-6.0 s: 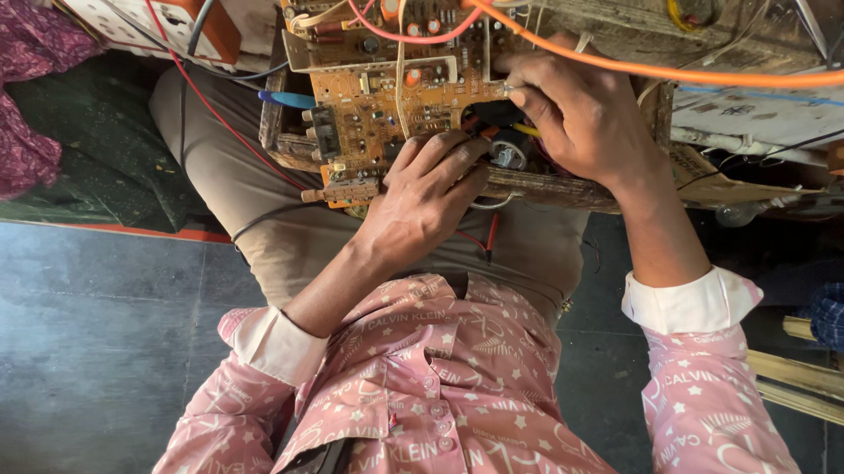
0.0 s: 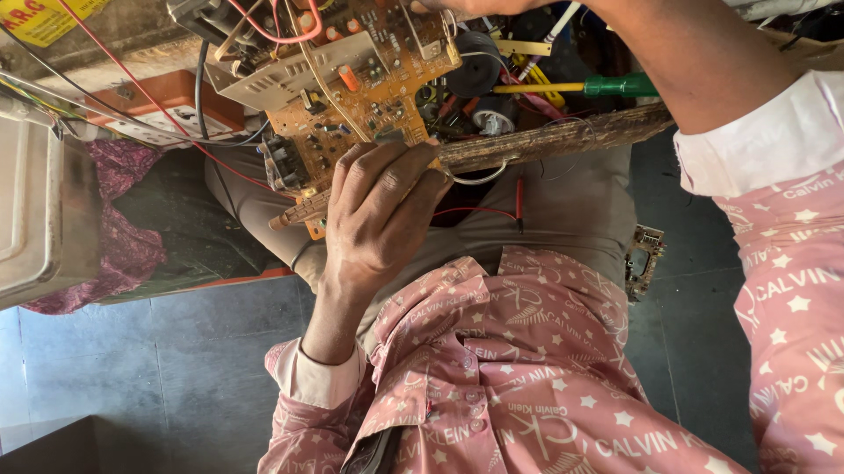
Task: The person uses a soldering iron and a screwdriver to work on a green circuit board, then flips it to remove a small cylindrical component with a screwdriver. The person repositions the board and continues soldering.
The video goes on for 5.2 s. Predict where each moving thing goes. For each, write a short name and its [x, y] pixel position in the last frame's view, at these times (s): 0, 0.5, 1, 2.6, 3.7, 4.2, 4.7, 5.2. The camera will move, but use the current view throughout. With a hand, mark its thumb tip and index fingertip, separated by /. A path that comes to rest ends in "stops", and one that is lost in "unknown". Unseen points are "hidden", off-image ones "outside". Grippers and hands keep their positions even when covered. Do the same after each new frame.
left hand: [442, 183]/[435, 169] [442, 184]/[438, 171] [441, 182]/[437, 172] [456, 174]/[452, 155] [447, 164]/[438, 147] [451, 163]/[438, 135] [480, 134]/[431, 62] [477, 138]/[432, 62]

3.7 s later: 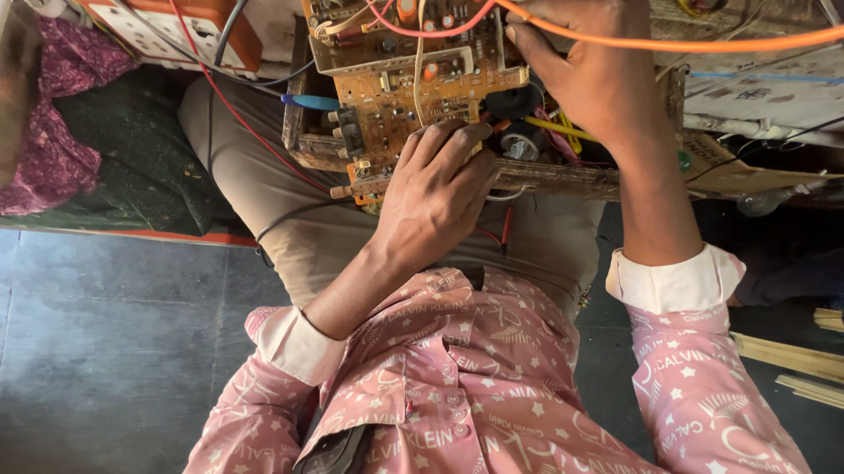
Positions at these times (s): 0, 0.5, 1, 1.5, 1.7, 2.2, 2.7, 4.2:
left hand: [492, 174]/[491, 155] [496, 174]/[495, 144] [524, 154]/[509, 72] [516, 158]/[508, 73] [514, 159]/[508, 75] [514, 157]/[509, 73] [510, 159]/[507, 74] [502, 163]/[514, 76]

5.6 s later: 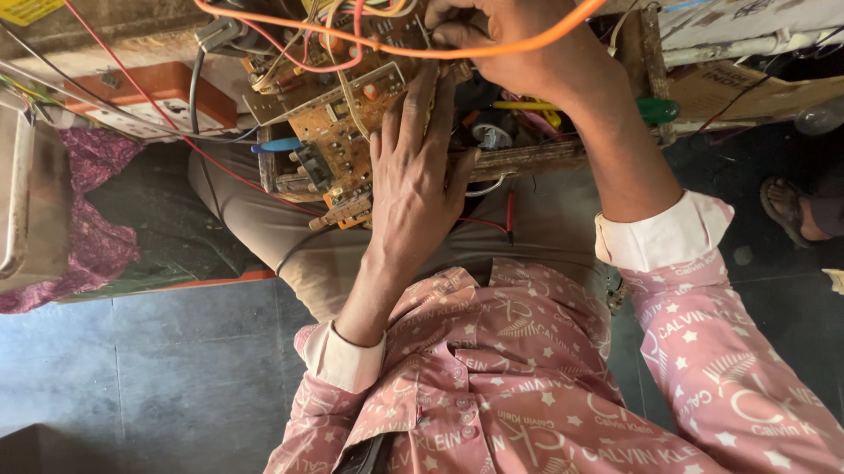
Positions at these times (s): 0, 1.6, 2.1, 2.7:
right hand: [441, 35]/[443, 25] [444, 33]/[441, 11] [442, 33]/[447, 27] [621, 79]/[650, 40]

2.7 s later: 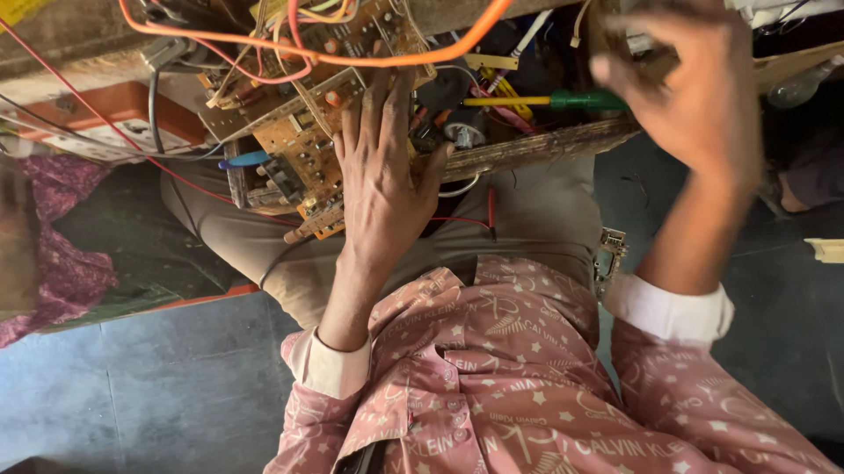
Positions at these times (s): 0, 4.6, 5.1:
screwdriver with green handle and yellow shaft: [543, 100] outside outside
right hand: [585, 70]/[611, 28] outside unknown

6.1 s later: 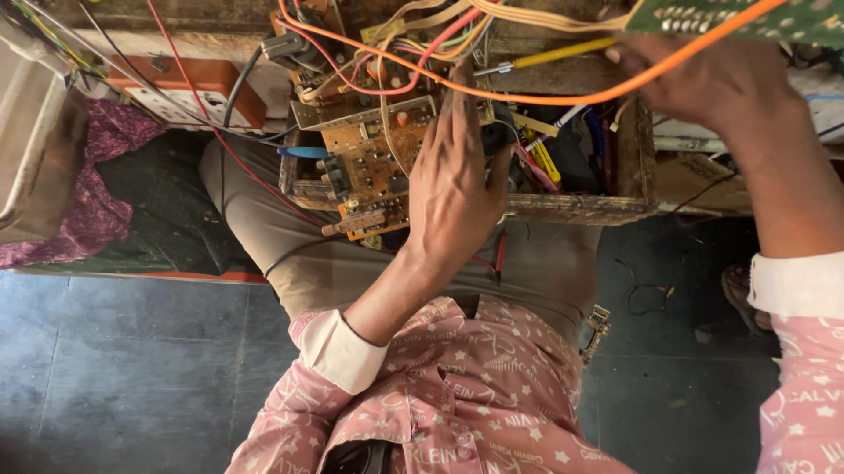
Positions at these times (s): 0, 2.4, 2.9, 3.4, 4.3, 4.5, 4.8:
screwdriver with green handle and yellow shaft: [600, 45] hidden [539, 57] [616, 129] [528, 154] [511, 172] [511, 172]
left hand: [504, 148]/[456, 72] [455, 130]/[467, 88] [451, 132]/[461, 87] [467, 143]/[467, 84] [291, 109]/[288, 98] [292, 107]/[292, 101] [295, 110]/[293, 104]

